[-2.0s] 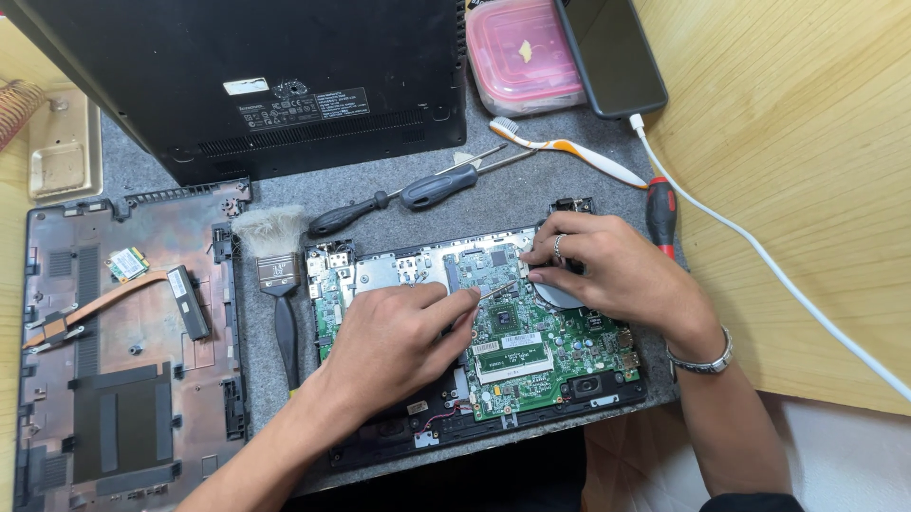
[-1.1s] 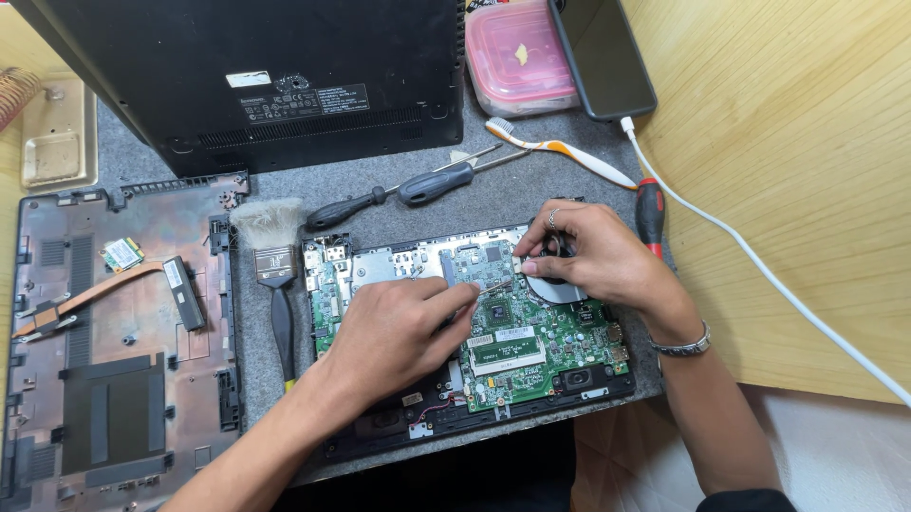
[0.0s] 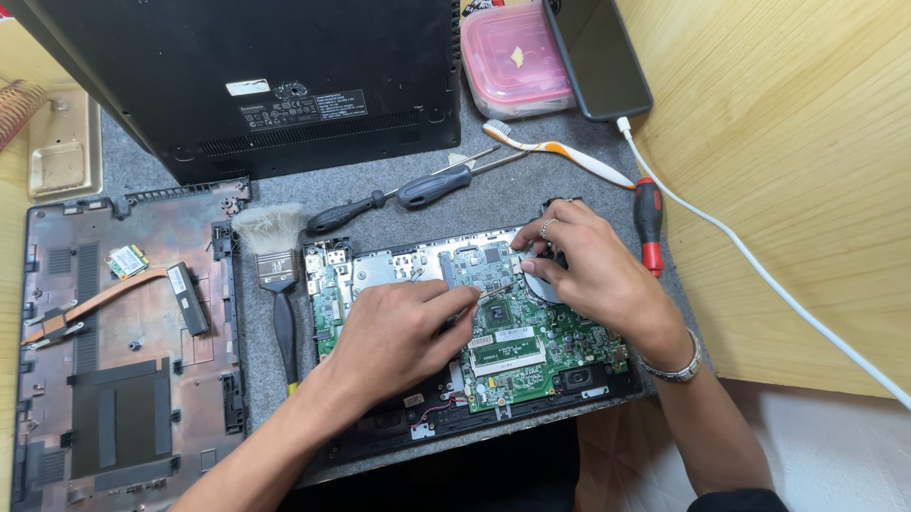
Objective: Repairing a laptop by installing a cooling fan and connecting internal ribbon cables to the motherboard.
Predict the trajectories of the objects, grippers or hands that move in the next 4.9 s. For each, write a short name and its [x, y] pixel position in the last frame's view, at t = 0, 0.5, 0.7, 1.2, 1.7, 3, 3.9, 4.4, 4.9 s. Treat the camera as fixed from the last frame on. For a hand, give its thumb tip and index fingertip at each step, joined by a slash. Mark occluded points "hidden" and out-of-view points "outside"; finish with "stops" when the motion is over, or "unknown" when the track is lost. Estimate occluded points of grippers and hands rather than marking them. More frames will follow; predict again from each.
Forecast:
small teal-handled screwdriver: [480, 296] [464, 304] stops
right hand: [524, 263]/[521, 251] [523, 263]/[525, 255] [524, 264]/[526, 255] [528, 269]/[538, 270] [530, 273]/[540, 269] [529, 278]/[538, 262] [518, 277]/[546, 269] stops

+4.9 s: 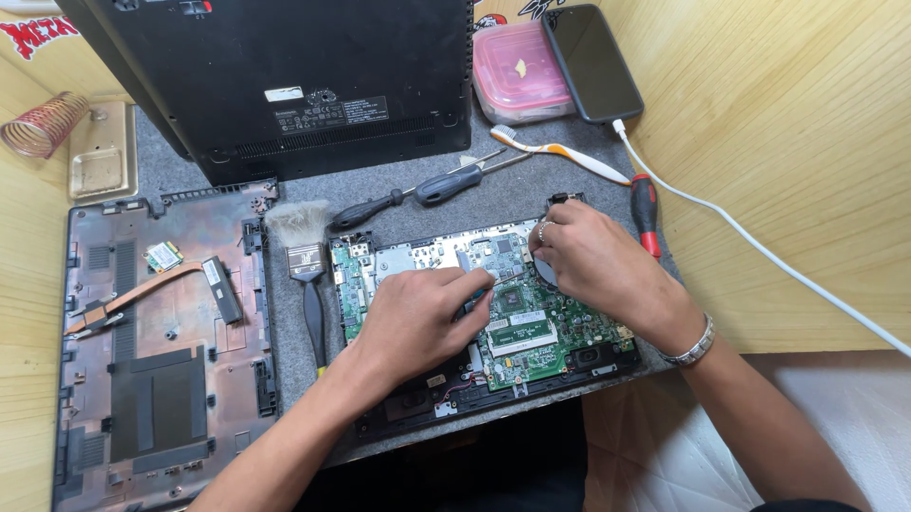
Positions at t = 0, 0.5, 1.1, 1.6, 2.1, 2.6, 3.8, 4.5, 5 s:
small teal-handled screwdriver: [483, 293] [483, 293] [484, 294] [503, 276] [518, 277] [514, 277] [514, 296] stops
left hand: [491, 294]/[486, 297] [491, 294]/[488, 295] [490, 296]/[488, 297] [487, 289]/[494, 285] [497, 294]/[510, 281] [495, 293]/[507, 282] [493, 331]/[503, 299] [505, 317]/[506, 300] [511, 317]/[507, 302]
right hand: [531, 257]/[550, 257] [537, 255]/[544, 255] [536, 266]/[544, 260] [534, 261]/[538, 254] [535, 257]/[532, 245] [534, 260]/[535, 250] [538, 252]/[531, 255] stops

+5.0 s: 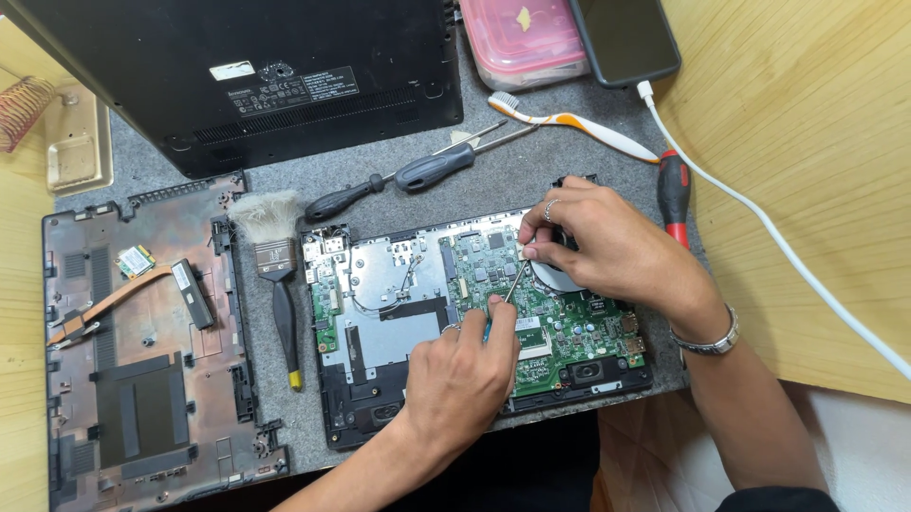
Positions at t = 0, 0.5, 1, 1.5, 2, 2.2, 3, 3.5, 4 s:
left hand: [500, 320]/[496, 303] [501, 317]/[497, 300] [500, 316]/[496, 301] [502, 319]/[492, 303] [499, 316]/[495, 303] [500, 316]/[496, 311] [506, 327]/[492, 331] stops

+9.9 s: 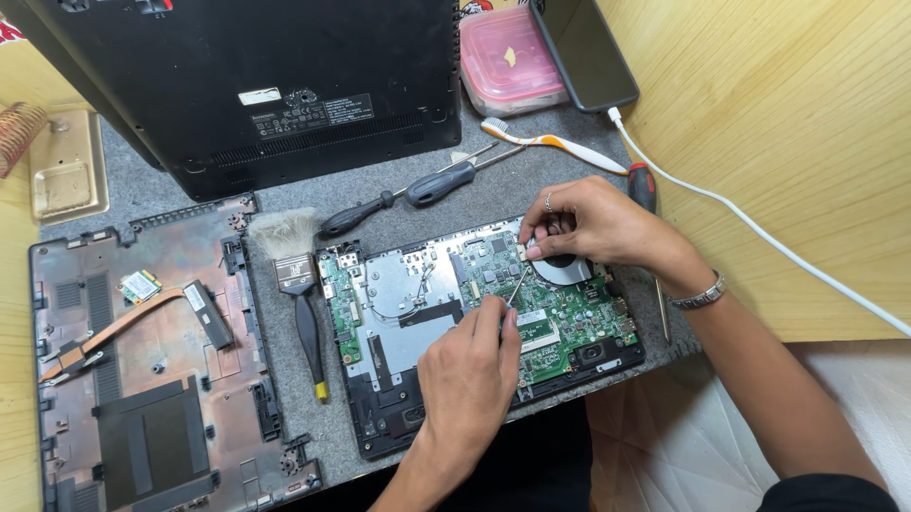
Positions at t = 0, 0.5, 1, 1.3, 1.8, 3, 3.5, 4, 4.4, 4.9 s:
right hand: [526, 260]/[524, 245] [531, 255]/[535, 254] [534, 253]/[529, 251] [538, 250]/[536, 250] [533, 244]/[540, 248] [528, 257]/[540, 257] [534, 245]/[531, 253] [530, 248]/[523, 246] stops

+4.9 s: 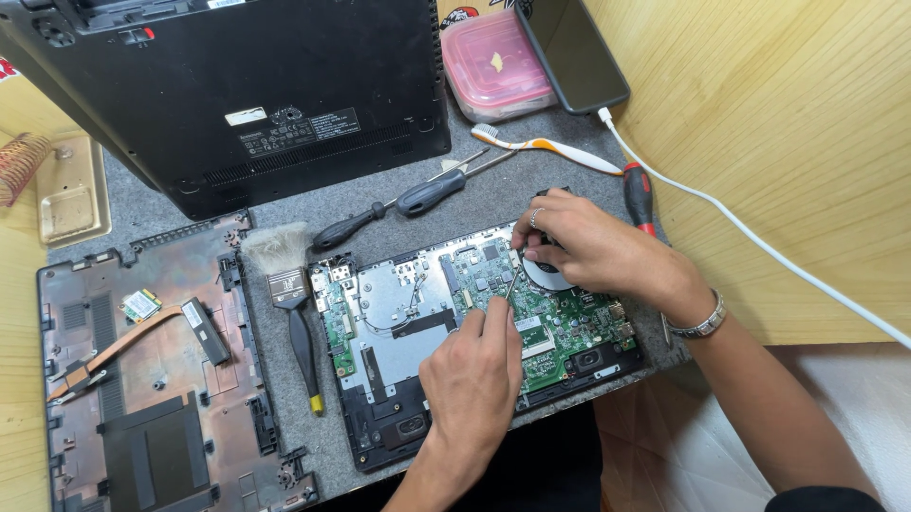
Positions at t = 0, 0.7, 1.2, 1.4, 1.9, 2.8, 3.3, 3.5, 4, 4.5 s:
right hand: [525, 250]/[519, 253] [524, 244]/[514, 245] [526, 266]/[513, 251] [524, 272]/[515, 253] [520, 261]/[519, 256] [521, 259]/[521, 257] [526, 251]/[521, 252] stops

